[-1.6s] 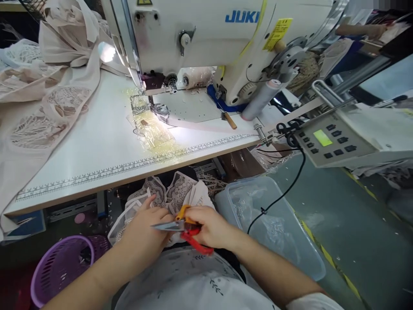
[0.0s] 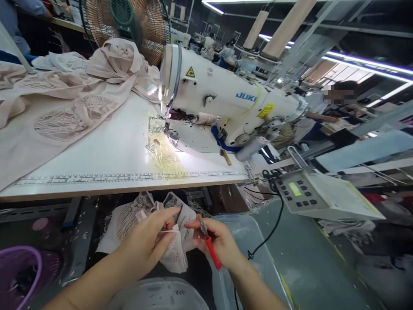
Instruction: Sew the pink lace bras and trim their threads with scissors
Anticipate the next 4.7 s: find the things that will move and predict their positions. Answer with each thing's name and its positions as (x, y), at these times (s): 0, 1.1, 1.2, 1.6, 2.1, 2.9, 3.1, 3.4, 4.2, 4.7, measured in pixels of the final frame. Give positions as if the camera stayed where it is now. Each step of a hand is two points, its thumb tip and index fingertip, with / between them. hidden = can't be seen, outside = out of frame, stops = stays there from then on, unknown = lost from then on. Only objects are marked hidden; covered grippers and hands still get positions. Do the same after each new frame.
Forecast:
red and orange scissors: hidden (200, 235) (201, 235) (200, 234) (213, 242) (217, 247) (217, 248) (216, 247) (214, 247) (201, 236)
pink lace bra: (155, 224) (154, 224) (154, 224) (155, 222) (155, 221) (153, 222) (153, 223) (153, 223) (162, 219) (173, 216)
left hand: (167, 231)/(179, 213) (177, 232)/(170, 236) (178, 233)/(173, 232) (184, 234)/(181, 239) (181, 232)/(177, 239) (181, 236)/(178, 240) (181, 237)/(177, 241) (182, 238)/(176, 242) (183, 239)/(178, 245) (178, 233)/(176, 240)

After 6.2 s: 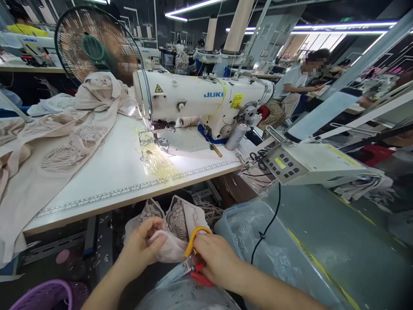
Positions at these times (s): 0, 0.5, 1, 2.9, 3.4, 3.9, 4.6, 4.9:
red and orange scissors: (190, 263) hidden (218, 180) hidden (186, 217) (155, 272) (167, 227) (157, 231)
pink lace bra: (166, 226) (88, 299) (150, 232) hidden hidden (184, 206) stops
pink lace bra: (72, 151) (72, 151) (72, 151) hidden (134, 243) (143, 247) (132, 281) (151, 271)
pink lace bra: hidden hidden hidden hidden (103, 136) (104, 137) (107, 172) (110, 172)

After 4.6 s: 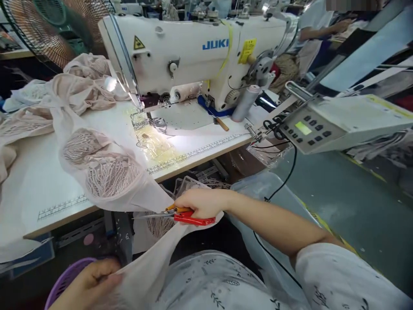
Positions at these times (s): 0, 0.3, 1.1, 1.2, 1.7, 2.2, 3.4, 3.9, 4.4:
red and orange scissors: (174, 214) (163, 222) (164, 216) (164, 216) (169, 215) (201, 244) hidden (246, 206) (182, 238)
pink lace bra: (148, 263) (169, 252) (191, 248) (191, 247) (196, 242) (176, 238) (188, 249) (162, 230) (168, 246)
left hand: (122, 270)/(115, 288) (156, 241)/(159, 232) (168, 232)/(161, 239) (169, 232)/(162, 238) (177, 228)/(173, 234) (166, 225)/(165, 235) (181, 240)/(177, 237) (155, 234)/(157, 238) (169, 238)/(174, 244)
right hand: (185, 222)/(190, 213) (176, 230)/(181, 222) (180, 223)/(184, 217) (180, 223)/(184, 217) (181, 225)/(186, 214) (211, 256)/(215, 255) unknown

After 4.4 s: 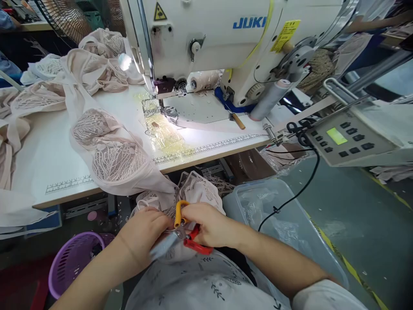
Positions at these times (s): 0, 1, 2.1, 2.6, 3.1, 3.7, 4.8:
red and orange scissors: (181, 232) (208, 230) (214, 231) (213, 229) (218, 206) (197, 202) (205, 232)
pink lace bra: (169, 245) (168, 247) (177, 235) (180, 233) (185, 232) (181, 241) (119, 262)
left hand: (168, 230)/(172, 236) (138, 224)/(133, 211) (145, 219)/(141, 227) (143, 212)/(138, 219) (169, 215)/(168, 196) (177, 219)/(183, 228) (83, 239)/(79, 241)
right hand: (183, 235)/(190, 230) (196, 234)/(207, 235) (199, 239)/(206, 234) (198, 243)/(206, 233) (198, 216)/(199, 209) (169, 224)/(181, 209) (212, 233)/(214, 233)

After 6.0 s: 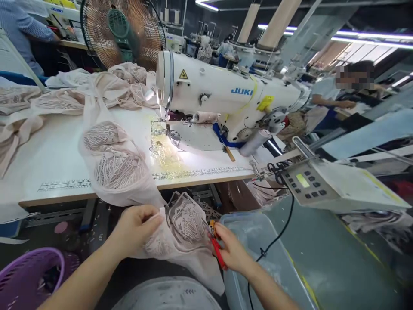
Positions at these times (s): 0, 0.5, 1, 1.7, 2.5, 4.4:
red and orange scissors: (214, 241) (189, 233) (190, 234) (190, 233) (189, 235) (200, 239)
pink lace bra: (177, 241) (158, 246) (158, 247) (158, 248) (160, 252) (162, 257)
left hand: (165, 217)/(154, 230) (168, 220)/(161, 229) (168, 223)/(163, 230) (169, 224)/(164, 229) (169, 226)/(160, 232) (167, 241)/(171, 232)
right hand: (206, 244)/(214, 242) (181, 256)/(197, 237) (183, 253)/(201, 241) (185, 258)/(200, 240) (182, 245)/(199, 244) (195, 245)/(208, 247)

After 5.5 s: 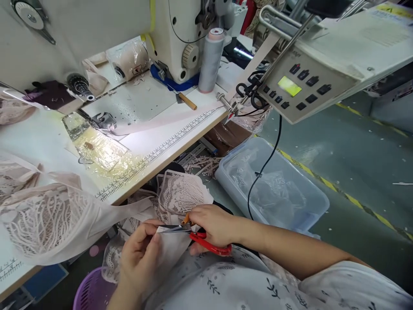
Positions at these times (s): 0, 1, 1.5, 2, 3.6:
red and orange scissors: (192, 230) (194, 223) (193, 231) (192, 228) (294, 153)
pink lace bra: (165, 254) (166, 250) (169, 253) (168, 252) outside
left hand: (157, 233)/(160, 239) (155, 231)/(156, 237) (157, 232)/(159, 236) (156, 231)/(159, 237) outside/(120, 299)
right hand: (191, 253)/(194, 230) (189, 242)/(201, 226) (189, 252)/(198, 232) (191, 244)/(205, 234) (242, 161)/(250, 164)

